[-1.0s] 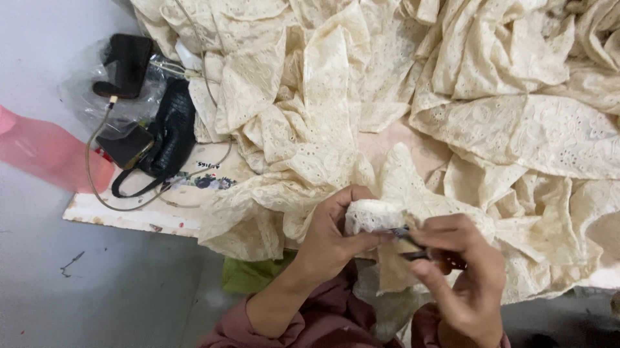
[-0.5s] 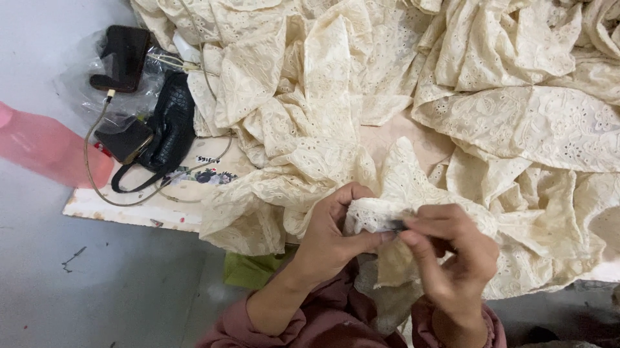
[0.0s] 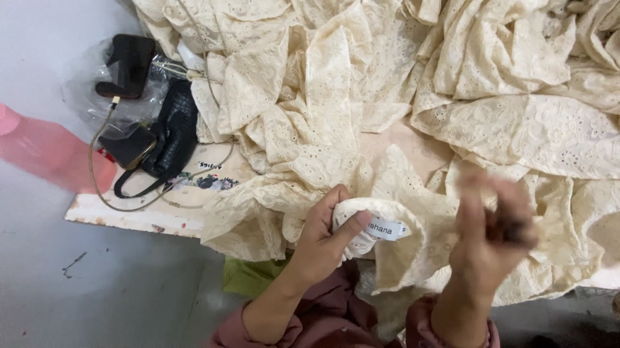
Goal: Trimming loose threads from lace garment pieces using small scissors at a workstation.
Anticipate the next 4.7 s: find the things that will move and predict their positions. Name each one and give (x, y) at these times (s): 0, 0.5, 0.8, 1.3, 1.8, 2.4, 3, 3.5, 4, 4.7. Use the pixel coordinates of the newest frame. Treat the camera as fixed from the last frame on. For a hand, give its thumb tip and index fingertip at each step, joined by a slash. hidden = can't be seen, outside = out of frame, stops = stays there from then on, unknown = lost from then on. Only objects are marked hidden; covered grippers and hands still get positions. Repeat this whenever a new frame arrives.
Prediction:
cream lace garment with label: (387, 224) (375, 213) (377, 210) (377, 212) (375, 212) (378, 220) (398, 213) (366, 197) (367, 194) (376, 213)
small black thread scissors: (509, 230) (413, 244) (463, 260) (409, 224) (448, 238) (499, 203) (577, 187) (426, 181) (444, 195) (433, 212)
left hand: (369, 212)/(358, 221) (360, 197)/(341, 192) (358, 195)/(343, 178) (360, 202)/(346, 197) (358, 205)/(343, 201) (311, 170)/(312, 193) (299, 171)/(299, 180) (350, 209)/(328, 170) (319, 179)/(303, 156) (372, 214)/(381, 211)
right hand: (461, 191)/(466, 181) (382, 225)/(398, 215) (432, 244)/(422, 246) (404, 228)/(414, 216) (418, 239)/(440, 213) (475, 201)/(458, 207) (521, 197)/(538, 161) (391, 185)/(389, 186) (409, 192)/(410, 204) (400, 203)/(395, 202)

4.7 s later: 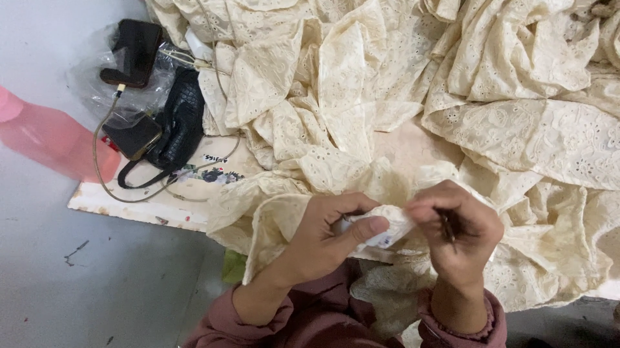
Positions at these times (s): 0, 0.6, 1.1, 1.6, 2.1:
cream lace garment with label: (387, 222) (368, 216) (377, 220) (378, 222) (378, 215)
small black thread scissors: (447, 224) (425, 203) (478, 192) (554, 270) (456, 217)
left hand: (384, 224)/(393, 220) (310, 177)/(318, 186) (334, 182)/(319, 198) (337, 176)/(321, 178) (347, 182)/(332, 147)
right hand: (412, 213)/(407, 211) (395, 202)/(398, 183) (453, 188)/(457, 178) (537, 246)/(534, 252) (421, 218)/(417, 209)

